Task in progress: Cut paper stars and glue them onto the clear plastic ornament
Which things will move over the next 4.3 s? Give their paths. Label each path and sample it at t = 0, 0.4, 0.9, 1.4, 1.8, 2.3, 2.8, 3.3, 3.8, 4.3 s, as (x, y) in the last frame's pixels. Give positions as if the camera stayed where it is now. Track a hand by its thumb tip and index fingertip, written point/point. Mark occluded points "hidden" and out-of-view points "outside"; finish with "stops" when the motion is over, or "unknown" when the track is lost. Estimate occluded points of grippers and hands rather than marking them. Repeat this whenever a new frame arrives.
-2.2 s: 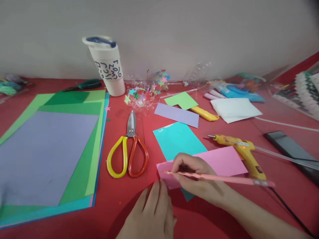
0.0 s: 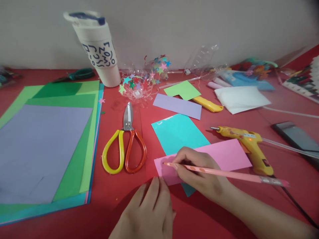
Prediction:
pink pencil: (225, 174) (228, 179) (237, 180) (240, 180) (240, 180) (235, 185) (228, 187) (234, 185) (238, 181) (239, 180)
right hand: (176, 163)/(178, 171) (177, 165)/(179, 174) (182, 168)/(186, 175) (184, 170)/(189, 177) (185, 170)/(189, 177) (179, 170)/(180, 179) (173, 171)/(174, 179) (179, 168)/(180, 176) (183, 165)/(186, 174) (186, 165)/(188, 173)

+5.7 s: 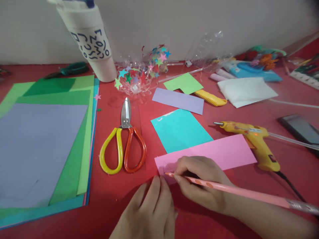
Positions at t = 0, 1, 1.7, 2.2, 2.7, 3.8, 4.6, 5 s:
pink pencil: (241, 192) (241, 166) (246, 175) (232, 162) (232, 162) (233, 163) (234, 163) (241, 166)
pink paper strip: (205, 159) (205, 162) (209, 170) stops
left hand: (169, 202)/(171, 191) (165, 201)/(170, 187) (164, 201)/(167, 185) stops
right hand: (181, 172)/(184, 182) (184, 162)/(186, 165) (184, 167)/(183, 169) (182, 163)/(181, 171) (181, 164)/(183, 171) (182, 164)/(182, 171) (182, 164)/(183, 171) (185, 166)/(186, 173)

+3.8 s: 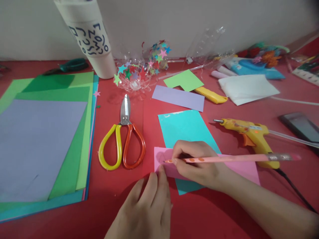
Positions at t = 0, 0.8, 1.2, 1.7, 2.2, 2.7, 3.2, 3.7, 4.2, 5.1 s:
pink pencil: (232, 159) (233, 159) (240, 161) (241, 162) (241, 162) (240, 161) (240, 160) (240, 160) (235, 160) (242, 161)

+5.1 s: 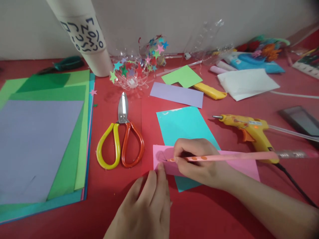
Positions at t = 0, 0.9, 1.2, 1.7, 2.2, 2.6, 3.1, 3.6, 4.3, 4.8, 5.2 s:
pink pencil: (241, 157) (240, 155) (238, 155) (232, 195) (248, 171) (247, 176) (247, 170) (247, 172) (249, 167) stops
pink paper strip: (206, 165) (206, 165) (206, 165) (203, 160) (205, 161) (204, 160) (203, 157) stops
left hand: (164, 195)/(166, 178) (164, 195)/(166, 179) (162, 195)/(167, 179) (163, 194)/(167, 176) (175, 199)/(174, 177) (183, 194)/(176, 179) (177, 191)/(175, 176) (178, 192)/(173, 174) (180, 190)/(177, 178) stops
right hand: (182, 159)/(185, 166) (181, 158)/(184, 165) (181, 158)/(185, 165) (182, 152)/(173, 154) (188, 161)/(182, 161) (186, 161)/(182, 163) (189, 159)/(188, 169) (190, 159)/(190, 171) (190, 158)/(189, 167) (193, 156)/(195, 167) (196, 158)/(197, 169)

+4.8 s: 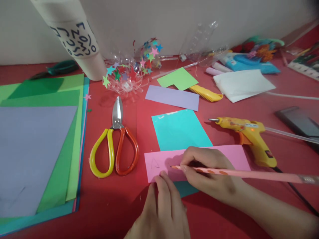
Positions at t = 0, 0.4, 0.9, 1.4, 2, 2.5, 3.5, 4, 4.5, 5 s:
pink pencil: (245, 174) (246, 174) (244, 178) (244, 180) (245, 174) (246, 175) (244, 179) (246, 179) (248, 175) (247, 183)
left hand: (176, 198)/(174, 187) (175, 198)/(174, 186) (175, 198)/(173, 183) (177, 199)/(174, 184) (174, 198)/(172, 183) (176, 200)/(174, 187) (179, 204)/(177, 184) (178, 200)/(176, 185) (177, 198)/(172, 186) (174, 198)/(173, 184)
right hand: (188, 162)/(190, 174) (191, 164)/(193, 176) (186, 167)/(188, 178) (186, 168)/(187, 179) (190, 165)/(192, 176) (190, 165)/(192, 178) (182, 166)/(181, 176) (187, 164)/(189, 175) (189, 163)/(192, 173) (188, 165)/(188, 176)

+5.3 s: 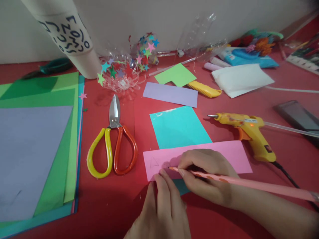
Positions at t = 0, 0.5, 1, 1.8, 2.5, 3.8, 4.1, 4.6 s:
pink pencil: (245, 183) (244, 179) (243, 147) (247, 155) (249, 154) (249, 171) (246, 167) (257, 168)
pink paper strip: (197, 159) (197, 159) (197, 159) (195, 164) stops
left hand: (175, 198)/(174, 182) (174, 197)/(174, 182) (176, 196)/(172, 185) (179, 202)/(179, 181) (183, 190)/(181, 176) (185, 195)/(180, 179) stops
right hand: (186, 168)/(185, 179) (185, 166)/(185, 177) (185, 149)/(190, 160) (186, 152)/(186, 152) (193, 151)/(193, 153) (197, 165)/(196, 173) (193, 162)/(194, 168) (196, 157)/(198, 165)

